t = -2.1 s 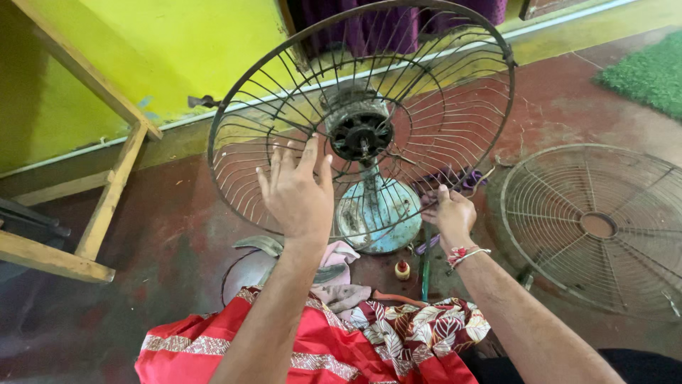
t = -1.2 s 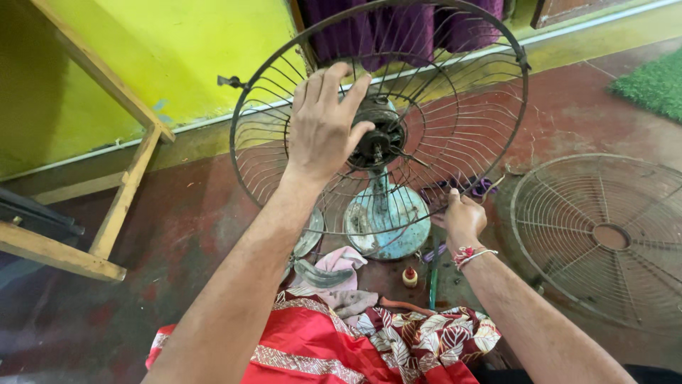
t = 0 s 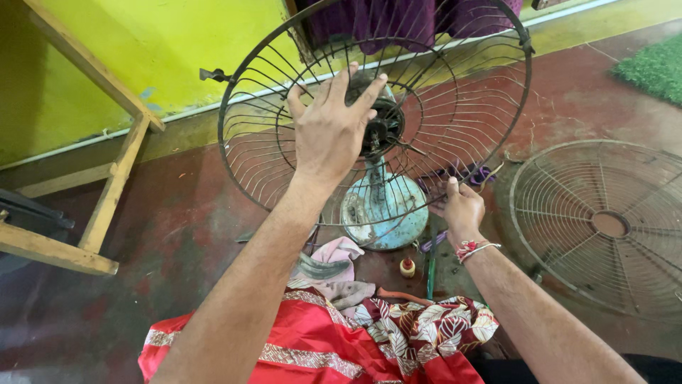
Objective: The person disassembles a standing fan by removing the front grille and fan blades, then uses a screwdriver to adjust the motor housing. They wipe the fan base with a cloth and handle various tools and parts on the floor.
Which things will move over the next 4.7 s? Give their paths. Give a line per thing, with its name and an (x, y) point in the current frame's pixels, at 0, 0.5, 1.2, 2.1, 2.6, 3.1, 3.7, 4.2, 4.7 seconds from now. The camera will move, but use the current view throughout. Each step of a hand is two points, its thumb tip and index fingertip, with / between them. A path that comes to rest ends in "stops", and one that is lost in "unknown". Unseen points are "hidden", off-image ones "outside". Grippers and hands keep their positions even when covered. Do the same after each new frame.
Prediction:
dark wire rear fan grille: (374, 108) (368, 109) (369, 105) (352, 113) hidden hidden (370, 106) stops
left hand: (373, 113)/(383, 72) (388, 124)/(377, 73) (390, 120)/(368, 65) (392, 113)/(368, 87) unknown
right hand: (452, 179)/(439, 186) (452, 177)/(439, 183) (453, 180)/(440, 182) (500, 214)/(498, 218) (480, 210)/(491, 208) (455, 264)/(462, 264) (422, 166)/(418, 157) (401, 121)/(399, 112) (396, 115)/(396, 111)

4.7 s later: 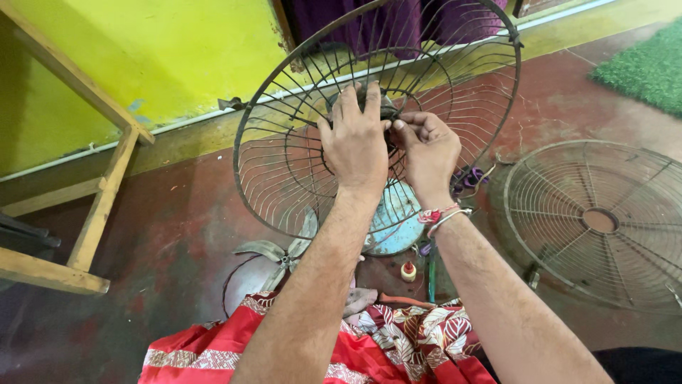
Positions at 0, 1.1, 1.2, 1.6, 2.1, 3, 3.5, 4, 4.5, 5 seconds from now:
left hand: (387, 122)/(371, 84) (386, 121)/(371, 86) (383, 120)/(372, 85) (381, 119)/(371, 86) (386, 121)/(371, 84) (382, 121)/(373, 86) (383, 125)/(374, 87) (387, 128)/(377, 87) (365, 117)/(370, 86) (395, 137)/(390, 114)
right hand: (398, 123)/(398, 119) (395, 120)/(402, 130) (395, 116)/(401, 129) (395, 124)/(404, 125) (397, 121)/(405, 127) (396, 115)/(399, 133) (396, 120)/(402, 133) (399, 123)/(406, 133) (420, 138)/(413, 146) (487, 184)/(492, 199)

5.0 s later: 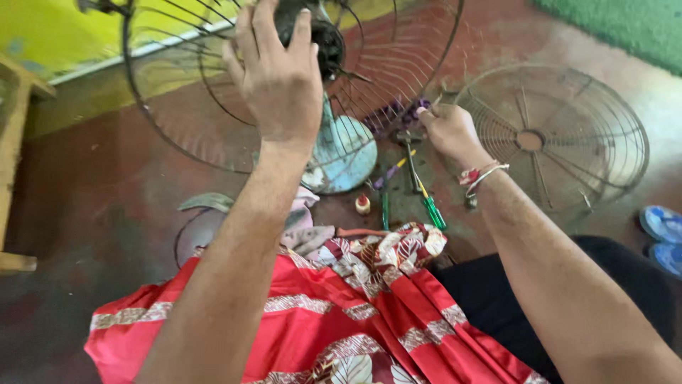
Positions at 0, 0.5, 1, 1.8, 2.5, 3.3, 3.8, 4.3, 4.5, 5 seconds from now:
dark wire rear fan grille: (294, 43) (215, 153) stops
orange-handled pliers: (356, 233) (356, 233) (356, 233) (356, 233) (356, 233) (356, 233) (356, 233) (327, 235) (320, 231) (379, 168)
red leaf-patterned fabric: (309, 315) (309, 315) (309, 315) (309, 315) (309, 315) (309, 315) (309, 315) (268, 333) (265, 334) (263, 321)
left hand: (315, 52)/(304, 20) (397, 177)/(396, 169) (417, 151)/(416, 154) (411, 159)/(409, 153) (324, 206)/(324, 200) (331, 209)/(333, 207) (330, 237)/(332, 236) (324, 261)/(335, 254) (321, 253)/(325, 251) (330, 239)/(329, 236)
right hand: (419, 109)/(425, 125) (441, 173)/(450, 173) (428, 178)/(429, 179) (421, 162)/(423, 157) (360, 192)/(357, 185) (379, 195)/(381, 184) (362, 230)/(369, 220) (355, 232)/(357, 225) (343, 228)/(343, 217) (418, 150)/(423, 143)

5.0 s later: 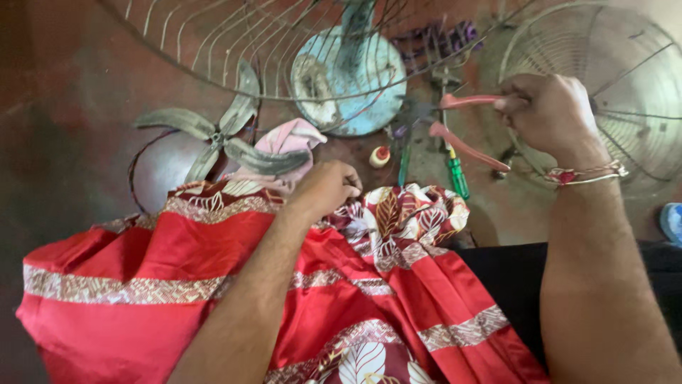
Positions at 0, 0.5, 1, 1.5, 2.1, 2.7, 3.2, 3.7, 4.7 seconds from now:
orange-handled pliers: (448, 117) (469, 122) (476, 121) stops
green-handled screwdriver: (456, 174) (456, 174) (456, 174) (456, 174) (446, 112) (443, 121) (448, 141) stops
purple-handled screwdriver: (403, 130) (403, 130) (403, 130) (403, 130) (403, 130) (403, 130) (437, 107) (435, 119) (435, 119)
thin teal tool: (404, 163) (404, 163) (404, 163) (404, 163) (404, 163) (432, 137) stops
small oil bottle with red cap: (379, 157) (379, 157) (379, 157) (379, 157) (379, 157) (379, 157) (379, 157) (385, 150) (410, 120)
red leaf-patterned fabric: (286, 286) (286, 286) (282, 259) (274, 268) (274, 268) (274, 268) (274, 268) (274, 268) (273, 286)
small metal hammer: (445, 91) (445, 91) (445, 91) (451, 82) (455, 75) stops
left hand: (358, 192)/(357, 189) (385, 196)/(384, 192) (395, 224)/(399, 220) (401, 198)/(401, 193) (400, 179)/(399, 174) (373, 158)/(370, 155) (360, 162)/(358, 160) (341, 153)/(338, 154) (374, 175)/(377, 183)
right hand: (493, 102)/(500, 95) (495, 143)/(500, 139) (437, 136)/(448, 136) (446, 128)/(460, 129) (435, 112)/(449, 106) (427, 120)/(450, 122) (415, 136)/(421, 125) (380, 158)/(390, 140) (414, 216)/(415, 205)

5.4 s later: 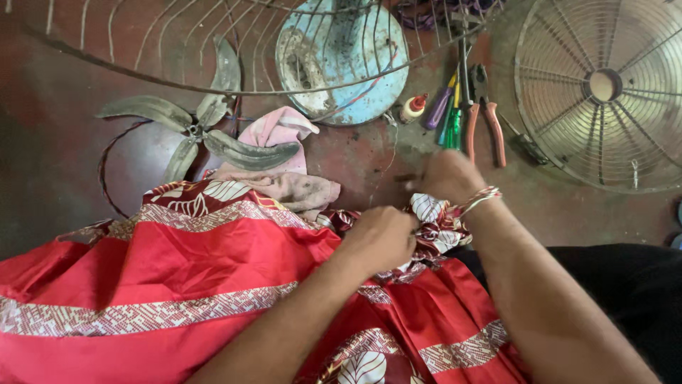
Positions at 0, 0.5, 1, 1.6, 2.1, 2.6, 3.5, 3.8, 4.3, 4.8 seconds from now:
stained pink rag: (277, 158) (277, 158) (321, 153) (383, 97) (404, 60) (591, 57) (555, 127) stops
red leaf-patterned fabric: (261, 288) (269, 291) (306, 316) (306, 316) (306, 316) (306, 316) (291, 282) (280, 267) (271, 243) (268, 251)
left hand: (407, 235)/(405, 235) (308, 152)/(307, 159) (289, 119)/(283, 131) (315, 163)/(294, 140) (417, 79)/(403, 76) (451, 144)/(429, 140) (367, 244)/(347, 238) (361, 246)/(352, 243) (370, 212)/(365, 213) (363, 269)/(362, 266)
right hand: (411, 187)/(429, 180) (342, 192)/(332, 182) (344, 133)/(343, 129) (436, 57)/(442, 59) (473, 136)/(492, 69) outside (387, 175)/(399, 162) (373, 222)/(360, 215) (401, 215)/(389, 212) (366, 198)/(339, 183)

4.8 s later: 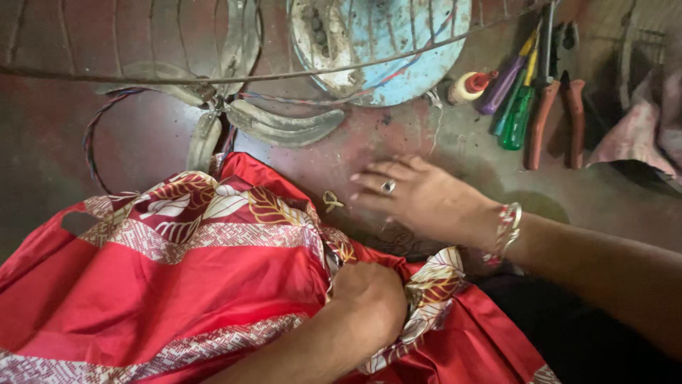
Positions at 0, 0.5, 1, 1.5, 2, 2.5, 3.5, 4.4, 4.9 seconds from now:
red leaf-patterned fabric: (261, 283) (253, 311) (261, 345) (294, 359) (294, 359) (294, 359) outside (357, 332) (380, 272)
small dark screws: hidden hidden hidden (447, 196) (553, 198) outside outside outside hidden
left hand: (381, 310)/(379, 302) (377, 265)/(375, 263) (399, 247)/(384, 238) (433, 162)/(465, 178) (478, 148)/(532, 164) (458, 165)/(521, 166) (658, 366)/outside (636, 260)/(593, 243) (645, 202)/(656, 162)
right hand: (393, 222)/(358, 198) (398, 207)/(369, 165) (487, 204)/(473, 185) (637, 170)/(637, 165) (551, 224)/(552, 193) outside outside outside outside

